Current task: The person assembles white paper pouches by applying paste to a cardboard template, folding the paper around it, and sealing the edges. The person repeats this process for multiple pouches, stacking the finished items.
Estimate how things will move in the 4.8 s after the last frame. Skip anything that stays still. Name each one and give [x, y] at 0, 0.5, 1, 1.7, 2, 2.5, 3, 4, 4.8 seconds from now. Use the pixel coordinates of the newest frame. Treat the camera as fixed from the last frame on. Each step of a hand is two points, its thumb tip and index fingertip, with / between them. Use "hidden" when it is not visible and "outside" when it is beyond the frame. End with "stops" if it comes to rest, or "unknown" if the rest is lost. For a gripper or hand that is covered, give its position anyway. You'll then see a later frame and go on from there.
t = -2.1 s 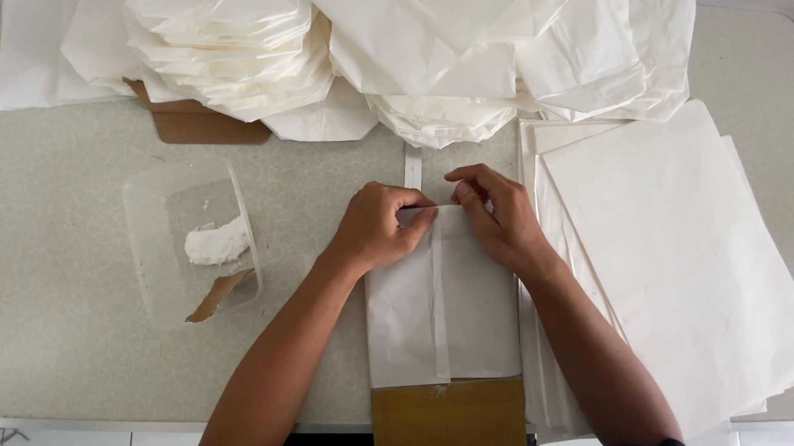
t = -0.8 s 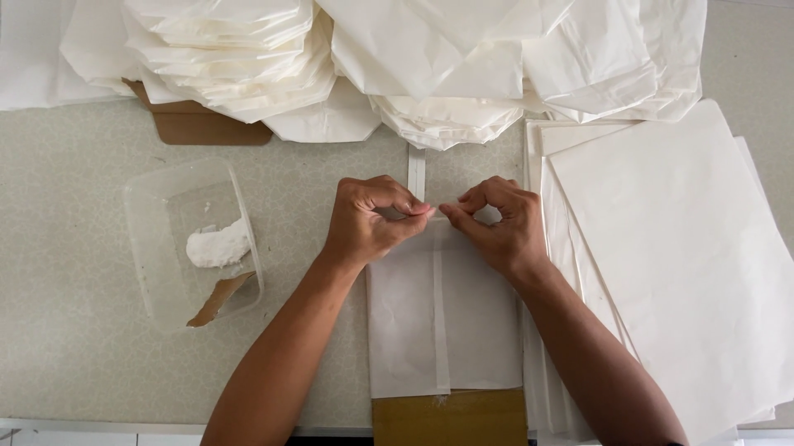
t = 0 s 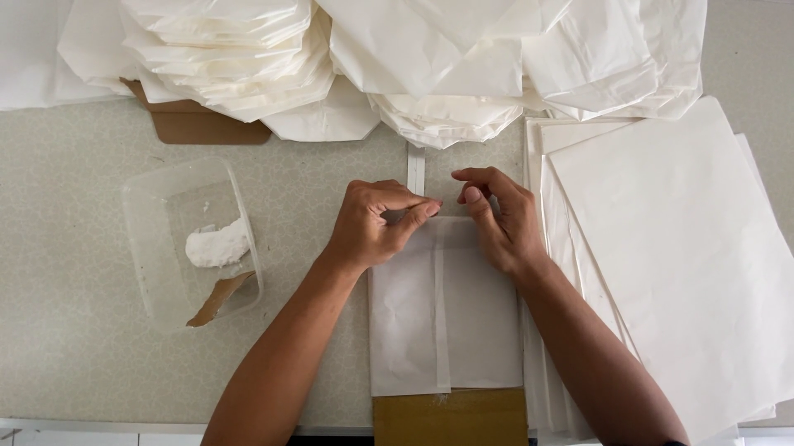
white paper pouch: [444, 306] [449, 303] [445, 312] [405, 251] [383, 237] [357, 216] [369, 217] [449, 273] [431, 291]
tan cardboard template: [448, 400] [451, 398] [448, 407] [443, 332] [428, 314] [415, 313] [464, 365] [429, 298] [429, 298]
left hand: [433, 203]/[440, 210] [427, 189]/[439, 204] [440, 223]/[438, 221] [355, 160]/[353, 166] [315, 153]/[316, 160] [268, 144]/[277, 167] [284, 144]/[277, 176] [398, 186]/[399, 199] [401, 205]/[403, 223]
right hand: [478, 188]/[456, 179] [453, 197]/[451, 201] [498, 172]/[480, 213] [449, 242]/[467, 170] [457, 307]/[455, 200] [446, 303]/[456, 186] [505, 358]/[498, 251] [585, 175]/[548, 171] [430, 209]/[430, 210]

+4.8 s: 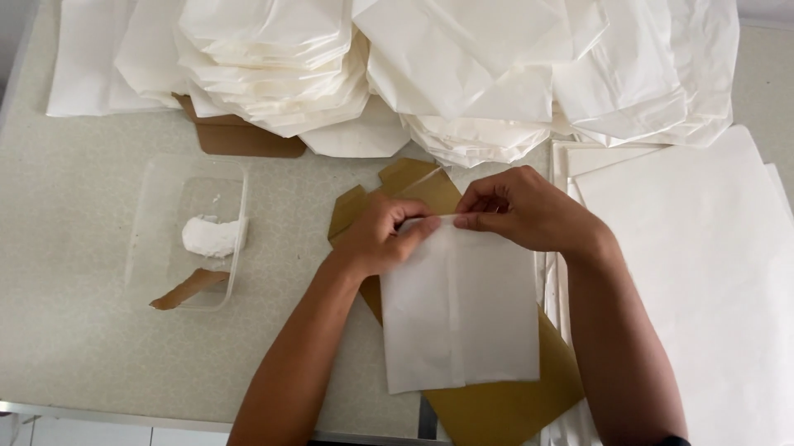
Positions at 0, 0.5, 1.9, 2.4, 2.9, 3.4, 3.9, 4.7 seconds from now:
white paper pouch: [459, 304] [435, 187] [505, 1] stops
tan cardboard template: [459, 316] [459, 316] [459, 316] [459, 316] [459, 316] [459, 316] [436, 206] [260, 162]
white paper sheet: [707, 279] [707, 279] [707, 279] [707, 279] [735, 295] [670, 335] [530, 334] [502, 250]
left hand: [436, 219]/[436, 236] [331, 148]/[348, 151] [453, 225]/[475, 194] [469, 252]/[440, 257] [483, 253]/[442, 249] [444, 194]/[450, 212] [426, 207]/[376, 181] [41, 196]/[55, 211]
right hand: [463, 224]/[462, 225] [510, 215]/[513, 135] [635, 117]/[646, 122] [602, 216]/[616, 187] [614, 218]/[604, 202] [533, 291]/[540, 289] [404, 403]/[402, 403] [477, 392]/[470, 360]

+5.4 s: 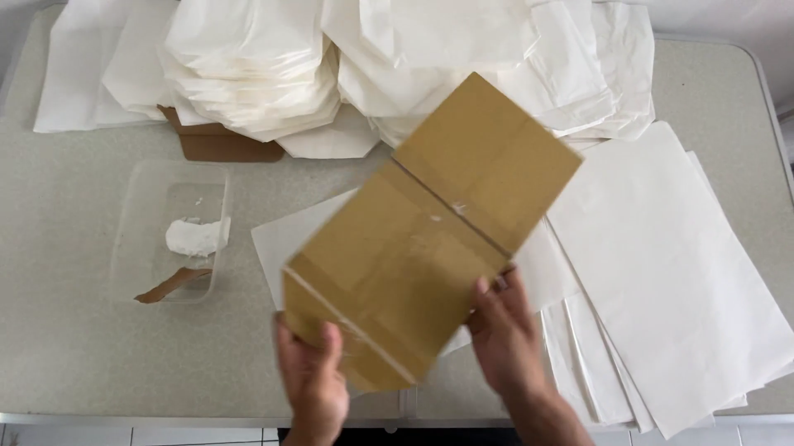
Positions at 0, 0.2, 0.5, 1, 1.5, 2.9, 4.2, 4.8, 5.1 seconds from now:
tan cardboard template: [428, 229] [519, 192] [526, 196] [453, 225] [446, 230] stops
white paper sheet: [416, 266] [401, 266] [424, 284] [428, 292] [423, 308] [424, 316] stops
small cardboard paste spreader: [174, 284] [174, 284] [174, 284] [174, 284] [174, 284] [174, 284] [185, 235] [468, 167] [555, 201]
left hand: [333, 330]/[315, 310] [432, 376]/[403, 282] [398, 329]/[415, 304] [370, 269]/[379, 229] [361, 289]/[371, 244] [427, 230]/[414, 250] [424, 234]/[430, 237] [400, 216]/[411, 233] [438, 249]/[432, 232]
right hand: [483, 282]/[476, 253] [557, 249]/[560, 222] [590, 194]/[581, 209] [490, 225]/[510, 192] [487, 229]/[511, 204] [315, 269]/[311, 236] [199, 218]/[194, 213] [473, 181]/[477, 174] [570, 191]/[564, 212]

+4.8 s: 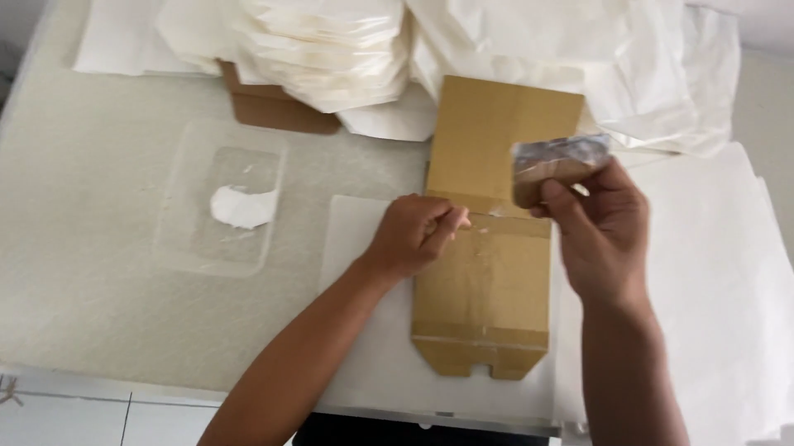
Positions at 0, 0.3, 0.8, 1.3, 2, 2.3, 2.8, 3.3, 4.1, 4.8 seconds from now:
white paper sheet: [453, 310] [453, 310] [453, 310] [453, 316] [447, 318] [444, 320] [446, 317] [454, 314] [449, 317] [431, 311]
small cardboard paste spreader: [555, 170] [624, 215] [619, 224] [592, 254] [573, 260] [546, 273] [518, 286] [575, 187] [543, 168] [541, 171]
left hand: [459, 211]/[465, 229] [491, 249]/[485, 230] [475, 252]/[466, 239] [495, 261]/[496, 246] [495, 307]/[496, 275] [484, 257]/[492, 233] [481, 252]/[488, 226] [538, 288]/[511, 251] [510, 292]/[507, 240] [487, 296]/[490, 279]
right hand: [550, 184]/[557, 178] [641, 206]/[631, 227] [624, 206]/[619, 228] [593, 239]/[571, 250] [578, 243]/[559, 257] [553, 251]/[539, 267] [523, 267]/[516, 289] [594, 170]/[575, 176] [564, 162]/[550, 162] [550, 168]/[543, 169]

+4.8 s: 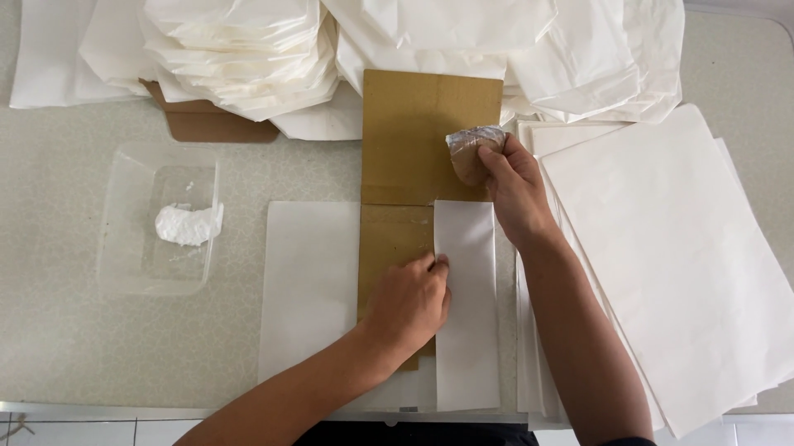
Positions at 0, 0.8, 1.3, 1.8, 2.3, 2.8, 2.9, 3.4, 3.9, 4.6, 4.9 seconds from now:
tan cardboard template: [428, 213] [430, 214] [429, 210] [435, 209] [437, 212] [445, 210] stops
small cardboard paste spreader: [474, 154] [481, 137] [487, 133] [513, 169] [458, 233] [461, 251] [464, 254] [461, 236] [488, 217] [465, 254] [460, 277]
left hand: [437, 283]/[442, 266] [439, 283]/[449, 264] [433, 284]/[441, 266] [432, 284]/[435, 275] [438, 285]/[432, 284] [440, 287]/[432, 271] [443, 286]/[435, 270] [442, 285]/[432, 274] [443, 284]/[438, 269] [429, 285]/[423, 255] [427, 284]/[419, 253]
right hand: [484, 150]/[477, 151] [485, 133]/[482, 144] [490, 130]/[485, 142] [497, 173]/[504, 164] [473, 226]/[453, 227] [479, 244]/[455, 247] [475, 250]/[455, 250] [469, 231]/[452, 231] [494, 220]/[475, 203] [477, 247]/[455, 244] [470, 280]/[451, 269]

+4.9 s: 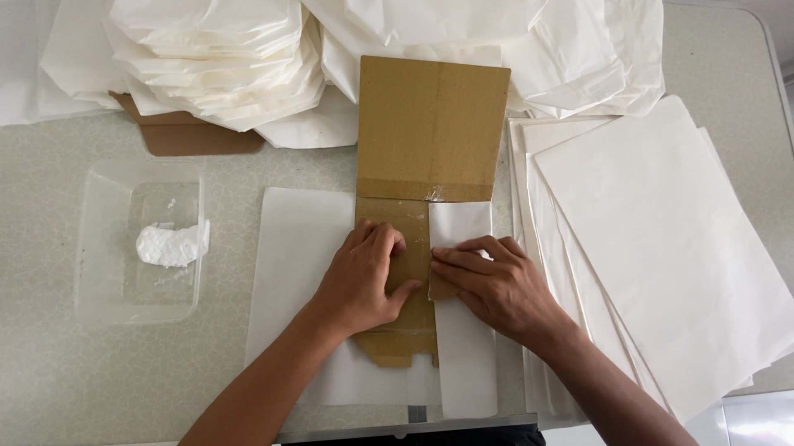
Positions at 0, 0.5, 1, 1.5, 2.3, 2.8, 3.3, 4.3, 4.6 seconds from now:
small cardboard paste spreader: [443, 276] [464, 211] [450, 225] [450, 260] [439, 230] [454, 257] [441, 243] [441, 239] [463, 236]
left hand: [411, 286]/[400, 254] [413, 296]/[411, 261] [433, 311]/[421, 267] [434, 308]/[419, 261] [430, 308]/[416, 261] [428, 307]/[414, 258] [429, 307]/[416, 260] [422, 302]/[411, 257] [423, 302]/[411, 257]
right hand: [453, 278]/[433, 269] [473, 220]/[455, 211] [476, 221]/[445, 217] [469, 250]/[441, 256] [459, 223]/[429, 221] [468, 248]/[440, 249] [459, 234]/[431, 231] [458, 227]/[431, 231] [467, 231]/[443, 226]

